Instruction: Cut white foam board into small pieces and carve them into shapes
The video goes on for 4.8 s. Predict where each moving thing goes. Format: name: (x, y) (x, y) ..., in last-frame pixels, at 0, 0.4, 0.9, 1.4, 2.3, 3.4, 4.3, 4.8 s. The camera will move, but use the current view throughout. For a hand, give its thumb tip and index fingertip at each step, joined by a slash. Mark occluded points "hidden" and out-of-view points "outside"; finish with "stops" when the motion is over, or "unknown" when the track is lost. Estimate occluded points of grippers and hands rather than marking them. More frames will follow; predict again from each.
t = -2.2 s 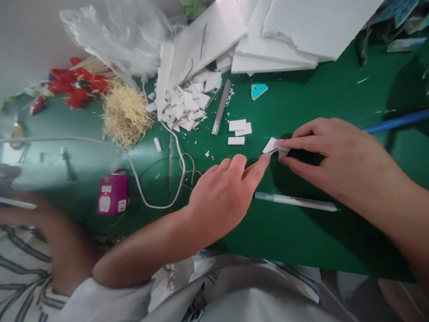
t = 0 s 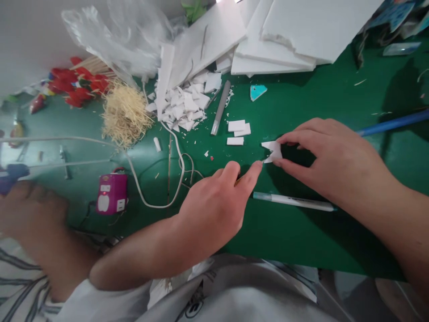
yellow utility knife: hidden (241, 162) (230, 175) (230, 175) (230, 175) (234, 171) (196, 134) (186, 122)
small notched white foam piece: (273, 151) (273, 146) (265, 156) (260, 164) (260, 168) (284, 143) stops
left hand: (231, 186)/(254, 164) (221, 176)/(236, 154) (248, 166)/(251, 164) (260, 170)/(257, 168) (254, 170)/(251, 175) (248, 182)/(220, 182) (204, 115)/(211, 128) (194, 117)/(204, 127)
right hand: (277, 154)/(276, 148) (281, 153)/(277, 142) (265, 166)/(268, 145) (264, 172)/(265, 150) (262, 176)/(255, 158) (292, 138)/(275, 139) (290, 138)/(280, 132) (291, 138)/(279, 134)

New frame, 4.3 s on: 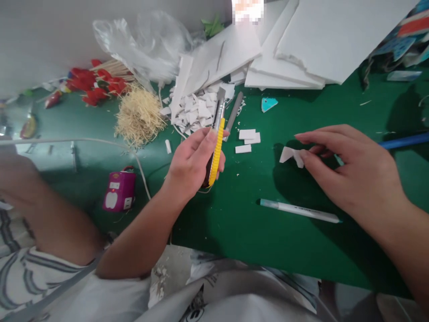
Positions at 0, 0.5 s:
yellow utility knife: (215, 141) (207, 130)
left hand: (225, 125)/(226, 136) (215, 126)/(221, 134)

